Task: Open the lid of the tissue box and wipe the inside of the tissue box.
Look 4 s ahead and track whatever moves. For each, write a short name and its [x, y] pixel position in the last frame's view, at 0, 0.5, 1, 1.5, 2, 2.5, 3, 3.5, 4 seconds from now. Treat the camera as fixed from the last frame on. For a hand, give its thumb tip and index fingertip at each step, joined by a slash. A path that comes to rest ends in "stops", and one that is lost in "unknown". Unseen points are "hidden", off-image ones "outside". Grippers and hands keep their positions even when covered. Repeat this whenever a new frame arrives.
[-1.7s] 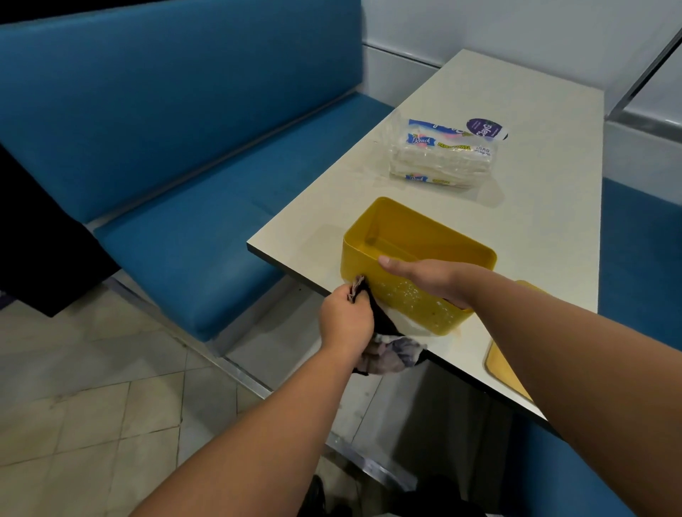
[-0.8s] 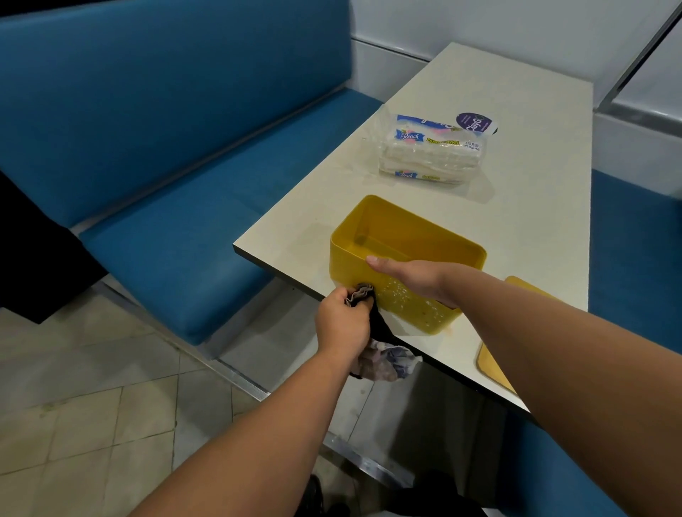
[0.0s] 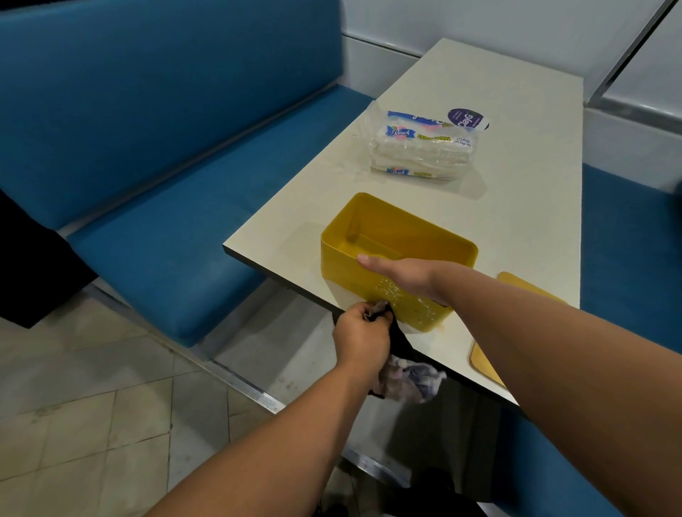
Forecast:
black and grey cloth: [400, 358] [397, 352] [428, 374] [439, 368] [434, 373] [432, 377] [426, 363] [404, 363] [393, 350]
left hand: [384, 306]/[384, 311] [378, 307]/[379, 307] [411, 322]/[409, 327] [426, 314]/[425, 318] [428, 316]/[426, 318] [426, 319]/[424, 319] [419, 308]/[417, 311] [389, 310]/[390, 311] [379, 297]/[384, 297]

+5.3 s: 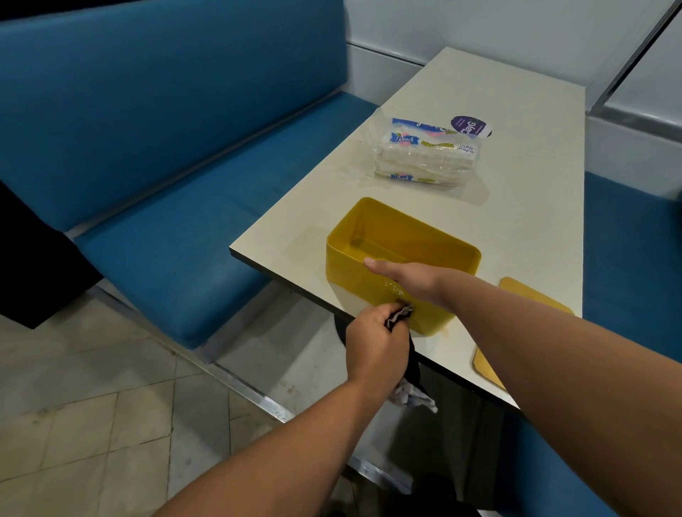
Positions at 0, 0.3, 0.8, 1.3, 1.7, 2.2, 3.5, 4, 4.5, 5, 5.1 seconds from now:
black and grey cloth: [409, 366] [408, 358] [404, 341] [392, 333] [400, 337] [391, 330] [409, 330] [411, 328] [328, 302] [321, 284] [322, 286]
left hand: [403, 314]/[413, 305] [403, 320]/[411, 305] [396, 308]/[404, 293] [380, 300]/[387, 285] [391, 303]/[398, 287] [377, 297]/[383, 280] [393, 305]/[394, 291] [385, 302]/[388, 289] [307, 250]/[309, 245] [320, 223]/[325, 217] [323, 225]/[325, 223]
right hand: [362, 257]/[371, 268] [366, 260]/[369, 273] [363, 258]/[369, 270] [365, 258]/[368, 267] [366, 259]/[368, 269] [365, 258]/[370, 267] [364, 259]/[369, 271] [366, 259]/[370, 271] [363, 256]/[380, 265] [473, 261]/[480, 260] [479, 273]/[481, 278]

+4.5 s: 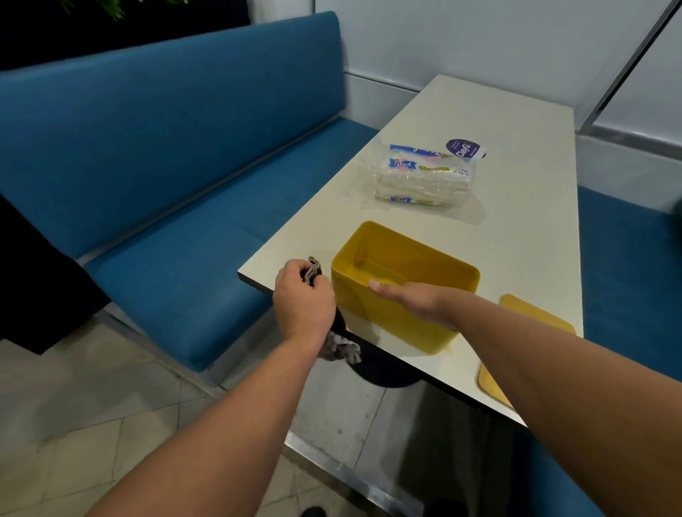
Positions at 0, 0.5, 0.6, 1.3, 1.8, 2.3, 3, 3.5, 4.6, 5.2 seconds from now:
yellow plastic tissue box: [403, 286] [402, 286] [404, 286] [414, 264] [406, 277] [409, 282] stops
black and grey cloth: [335, 324] [327, 306] [328, 308] [386, 359] [421, 380] [342, 370] [354, 350] [349, 341] [351, 338] [360, 344]
left hand: [313, 274]/[315, 269] [325, 248]/[329, 242] [328, 250]/[330, 248] [393, 298]/[381, 300] [419, 314]/[405, 322] [328, 315]/[331, 315] [337, 303]/[342, 294] [338, 297]/[342, 289] [340, 296]/[345, 288] [349, 306]/[345, 301]
right hand: [367, 279]/[384, 286] [472, 281]/[479, 280] [478, 292]/[481, 297] [474, 231]/[470, 234] [447, 233]/[438, 231] [370, 251]/[371, 276] [352, 279]/[377, 291] [352, 279]/[373, 293] stops

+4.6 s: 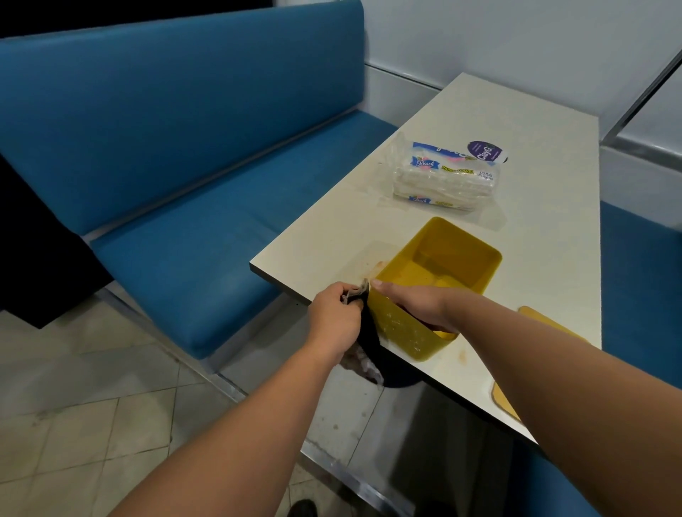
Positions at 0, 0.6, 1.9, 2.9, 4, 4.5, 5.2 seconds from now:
black and grey cloth: [364, 340] [374, 347] [385, 360] [391, 357] [428, 394] [412, 374] [426, 389]
left hand: [356, 296]/[361, 288] [364, 306]/[362, 302] [373, 321]/[377, 309] [376, 313]/[381, 301] [420, 344]/[432, 338] [402, 334]/[414, 326] [415, 341]/[426, 334]

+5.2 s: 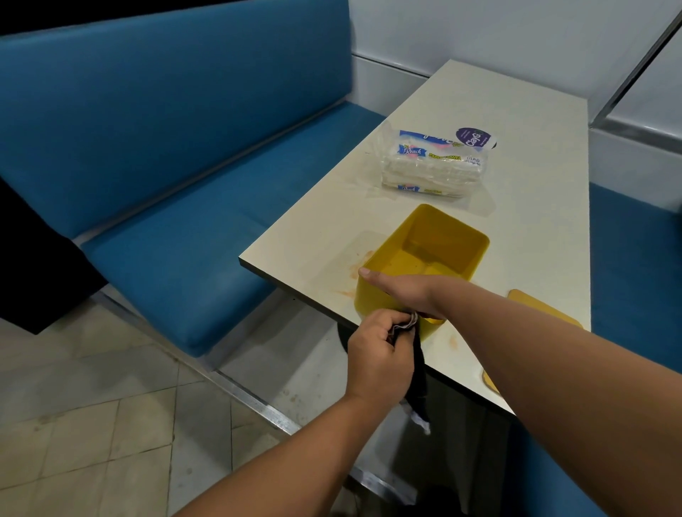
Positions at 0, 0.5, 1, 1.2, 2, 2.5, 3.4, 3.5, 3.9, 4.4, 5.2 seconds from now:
black and grey cloth: [416, 373] [407, 394] [374, 360] [404, 383] [419, 392] [417, 383] [386, 384] [375, 373] [396, 348] [401, 342] [383, 322]
left hand: [403, 327]/[414, 319] [401, 345]/[407, 337] [354, 311]/[357, 307] [386, 333]/[389, 330] [397, 341]/[398, 338] [404, 330]/[410, 331] [386, 347]/[377, 338] [365, 333]/[363, 330] [376, 321]/[374, 316] [375, 312]/[374, 310] [353, 290]/[354, 291]
right hand: [353, 268]/[373, 287] [356, 270]/[379, 282] [354, 267]/[374, 278] [353, 269]/[377, 280] [355, 268]/[379, 280] [353, 268]/[378, 282] [353, 266]/[377, 278] [353, 266]/[372, 276] [354, 267]/[377, 281] [354, 268]/[374, 291] [358, 268]/[366, 302]

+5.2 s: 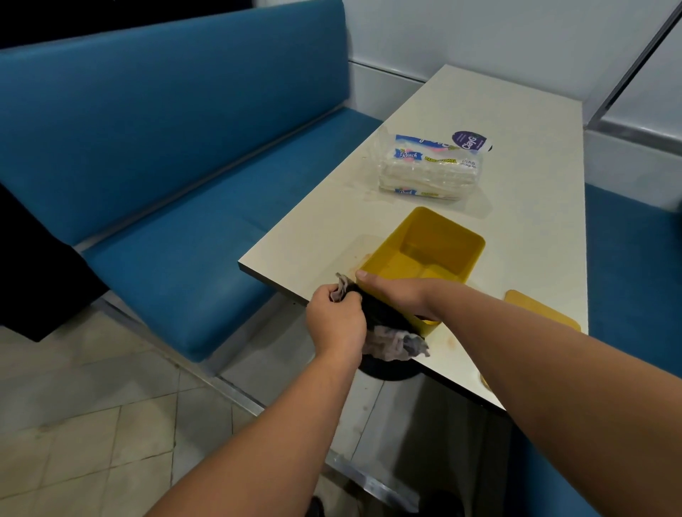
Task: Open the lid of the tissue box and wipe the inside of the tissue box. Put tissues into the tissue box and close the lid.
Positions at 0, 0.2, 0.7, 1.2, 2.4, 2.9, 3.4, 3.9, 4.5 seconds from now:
yellow plastic tissue box: [419, 275] [418, 276] [418, 275] [412, 277] [406, 283] [406, 288] [408, 295] stops
black and grey cloth: [380, 324] [375, 325] [368, 318] [334, 284] [415, 379] [311, 295] [293, 284] [420, 188] [538, 205]
left hand: [351, 293]/[351, 294] [347, 294]/[349, 293] [345, 279]/[352, 274] [345, 239]/[357, 234] [425, 328]/[436, 319] [308, 247]/[319, 241] [300, 238]/[308, 236] [444, 132]/[436, 140] [532, 196]/[531, 190]
right hand: [355, 271]/[364, 304] [353, 271]/[365, 300] [353, 268]/[367, 284] [457, 244]/[473, 251] [423, 238]/[420, 237] [385, 274]/[388, 274] [385, 292]/[381, 295] [424, 164]/[429, 148] [575, 190]/[564, 186]

